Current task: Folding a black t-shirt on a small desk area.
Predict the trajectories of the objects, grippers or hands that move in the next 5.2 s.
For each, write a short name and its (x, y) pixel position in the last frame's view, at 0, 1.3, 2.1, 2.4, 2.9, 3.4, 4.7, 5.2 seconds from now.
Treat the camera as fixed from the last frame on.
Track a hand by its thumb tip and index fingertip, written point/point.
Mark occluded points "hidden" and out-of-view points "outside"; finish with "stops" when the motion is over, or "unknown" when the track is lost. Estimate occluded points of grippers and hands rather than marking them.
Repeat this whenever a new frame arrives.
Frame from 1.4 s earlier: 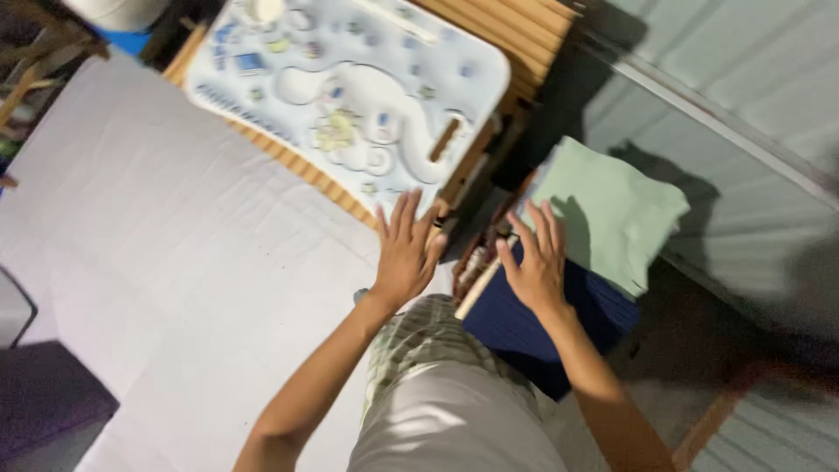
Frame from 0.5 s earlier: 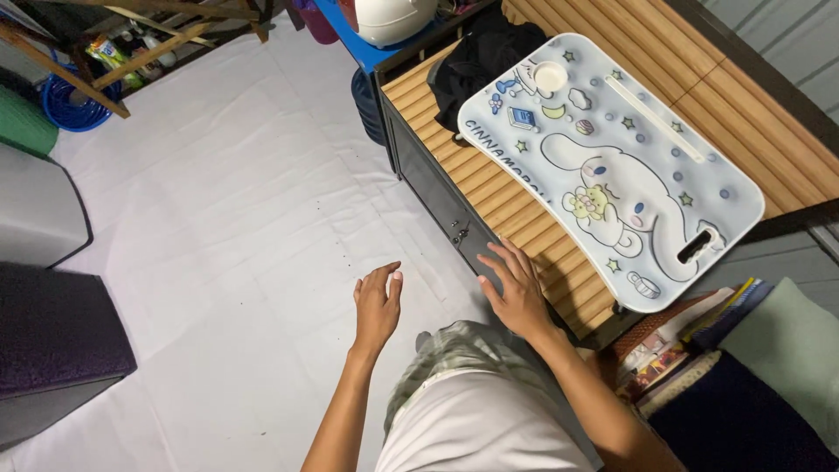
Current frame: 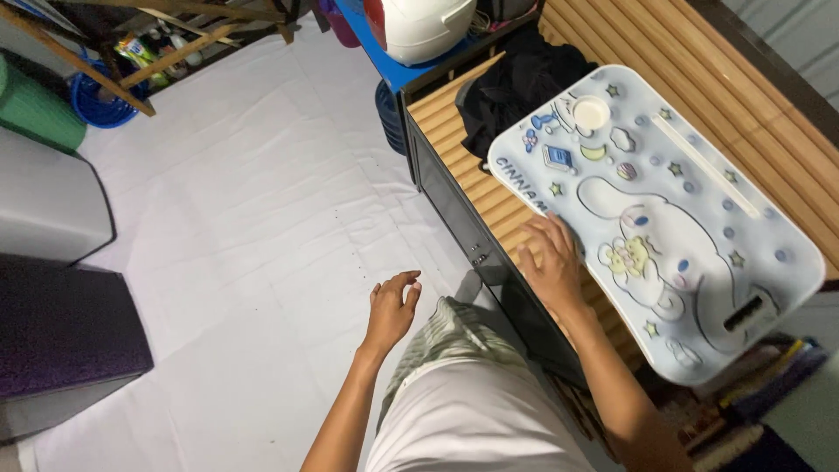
black t-shirt: (490, 105) (480, 97) (491, 128) (503, 67) outside outside (364, 99) (354, 92)
left hand: (417, 286)/(418, 275) (449, 138)/(453, 136) (462, 142)/(462, 136) (482, 69)/(480, 69) outside outside (342, 155)/(340, 130) (353, 147)/(347, 118)
right hand: (521, 247)/(523, 228) (524, 96)/(532, 89) (540, 105)/(547, 99) (536, 100)/(544, 92) (478, 79)/(515, 53) (421, 71)/(454, 33) (406, 43)/(395, 54) (384, 40)/(365, 48)

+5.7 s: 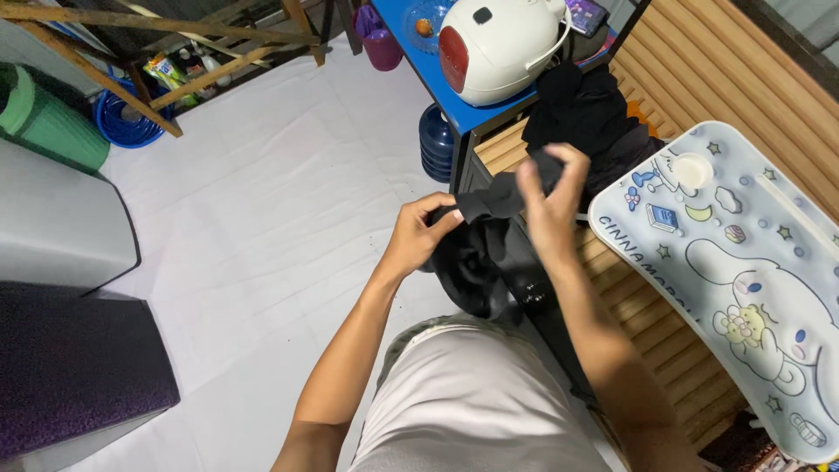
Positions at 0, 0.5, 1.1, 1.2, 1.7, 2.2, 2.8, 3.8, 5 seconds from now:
black t-shirt: (482, 233) (437, 242) (420, 239) (436, 239) (454, 247) (524, 256) (590, 297) (678, 300) (673, 304)
left hand: (461, 215)/(464, 210) (422, 215)/(426, 194) (404, 224)/(396, 218) (388, 231)/(384, 231) (346, 224)/(352, 215) (383, 217)/(388, 202) (478, 170)/(485, 169) (628, 217)/(644, 176) (642, 203)/(641, 196)
right hand: (525, 165)/(549, 146) (491, 185)/(497, 204) (444, 208)/(444, 205) (462, 190)/(457, 191) (532, 228)/(550, 199) (632, 274)/(654, 272) (807, 393)/(829, 379) (774, 361)/outside (768, 357)/(803, 362)

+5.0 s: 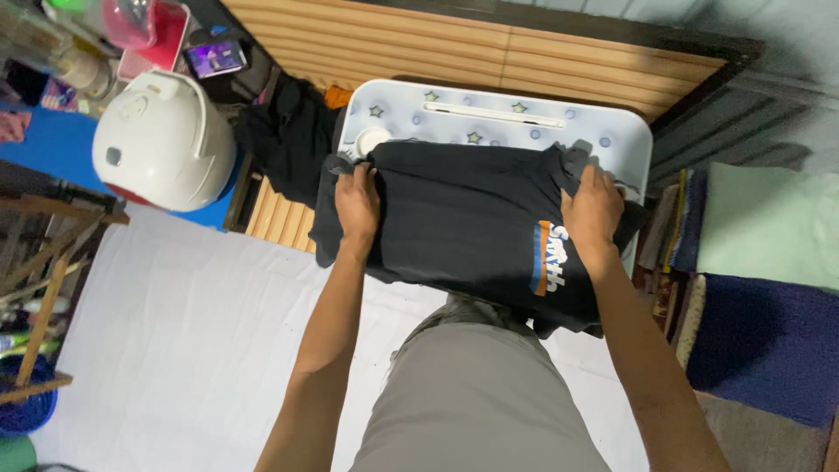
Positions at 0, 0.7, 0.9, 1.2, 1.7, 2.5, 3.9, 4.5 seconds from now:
black t-shirt: (465, 220) (382, 255) (324, 243) (261, 215) (351, 59) (479, 132) (484, 152) (466, 183)
left hand: (372, 170)/(368, 164) (262, 259)/(250, 259) (192, 287)/(186, 286) (138, 282)/(170, 259) (228, 157)/(203, 151) (327, 144)/(323, 145) (329, 191)/(319, 167) (318, 241)/(305, 215)
right hand: (564, 191)/(584, 176) (474, 244)/(481, 216) (417, 218)/(423, 189) (332, 156)/(324, 182) outside (609, 174)/(640, 160) (648, 215)/(661, 227) (632, 288)/(623, 272)

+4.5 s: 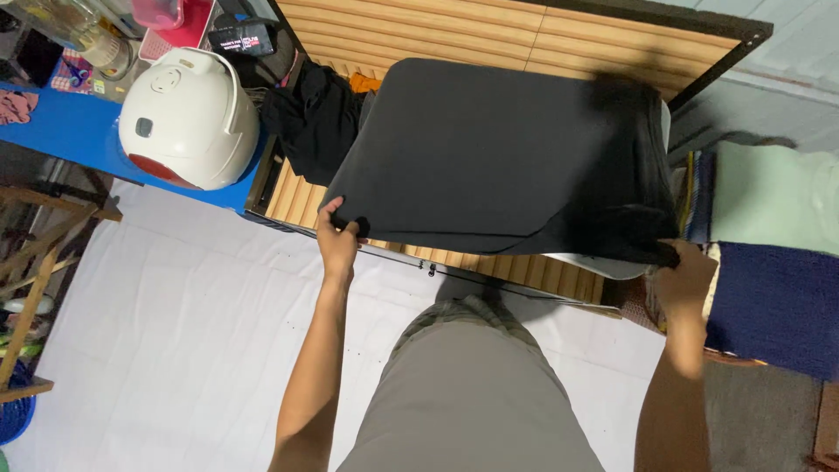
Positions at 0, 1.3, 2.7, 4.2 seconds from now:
black t-shirt: (505, 163) (511, 168) (509, 161) (530, 161)
left hand: (356, 225)/(343, 199) (424, 186)/(414, 159) (516, 144)/(512, 116) (446, 71)/(436, 46)
right hand: (668, 259)/(659, 245) (561, 236)/(595, 198) (687, 134)/(695, 139) (680, 89)/(680, 80)

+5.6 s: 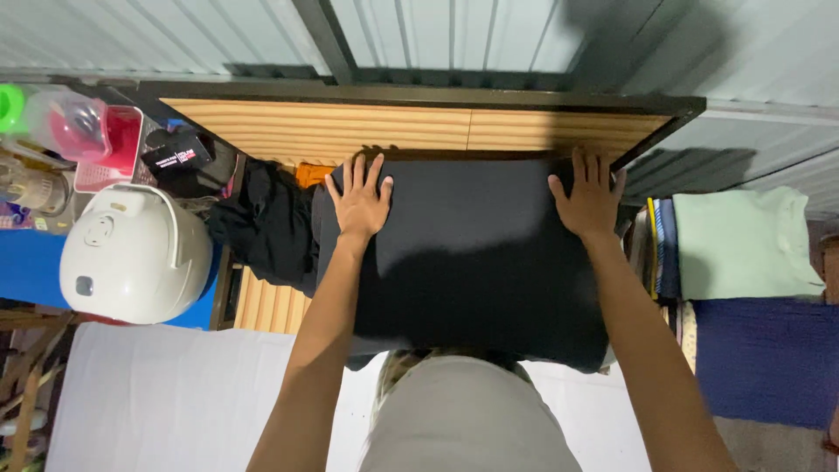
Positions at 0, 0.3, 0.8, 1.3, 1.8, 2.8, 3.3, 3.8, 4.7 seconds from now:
black t-shirt: (465, 256) (470, 263) (462, 254) (466, 245) (472, 244) (470, 240) (463, 236) (469, 237) (474, 244)
left hand: (388, 178)/(378, 151) (388, 180)/(377, 161) (388, 183)/(384, 157) (445, 224)/(439, 194) (367, 242)/(343, 220) (341, 284)/(324, 259) (328, 283)/(317, 259) (377, 251)/(370, 231) (382, 189)/(367, 164)
right hand: (553, 178)/(580, 150) (551, 176)/(575, 155) (520, 187)/(536, 152) (486, 239)/(497, 200) (543, 218)/(565, 190) (557, 295)/(571, 261) (563, 284)/(582, 252) (549, 245)/(571, 216) (552, 194)/(578, 158)

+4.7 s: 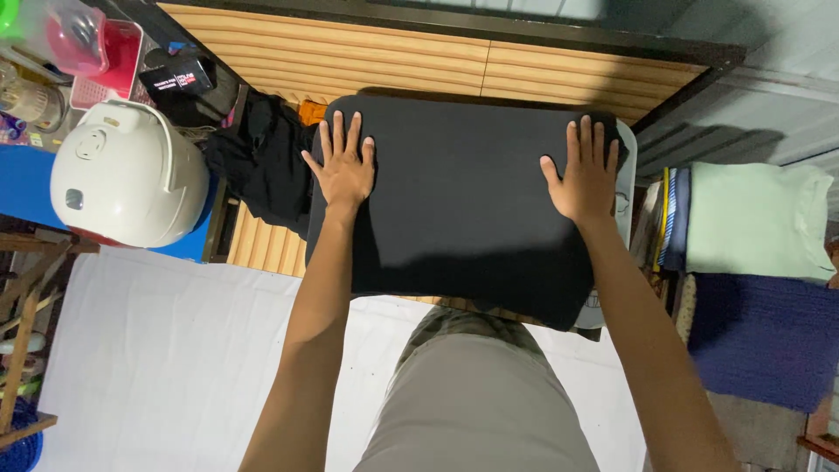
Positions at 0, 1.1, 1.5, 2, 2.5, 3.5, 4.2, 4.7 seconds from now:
black t-shirt: (461, 207) (466, 202) (454, 200) (449, 193) (459, 201) (451, 197) (466, 172) (472, 169)
left hand: (369, 141)/(357, 114) (338, 241)/(325, 216) (317, 260)/(302, 240) (291, 265)/(326, 259) (284, 275)/(272, 248) (243, 207)/(243, 198) (257, 174)/(262, 176) (292, 182)/(269, 166)
right hand: (544, 158)/(576, 122) (549, 269)/(576, 241) (563, 319)/(600, 305) (539, 299)/(554, 280) (535, 337)/(532, 338) (618, 254)/(641, 238) (623, 148)/(623, 144) (605, 155)/(626, 136)

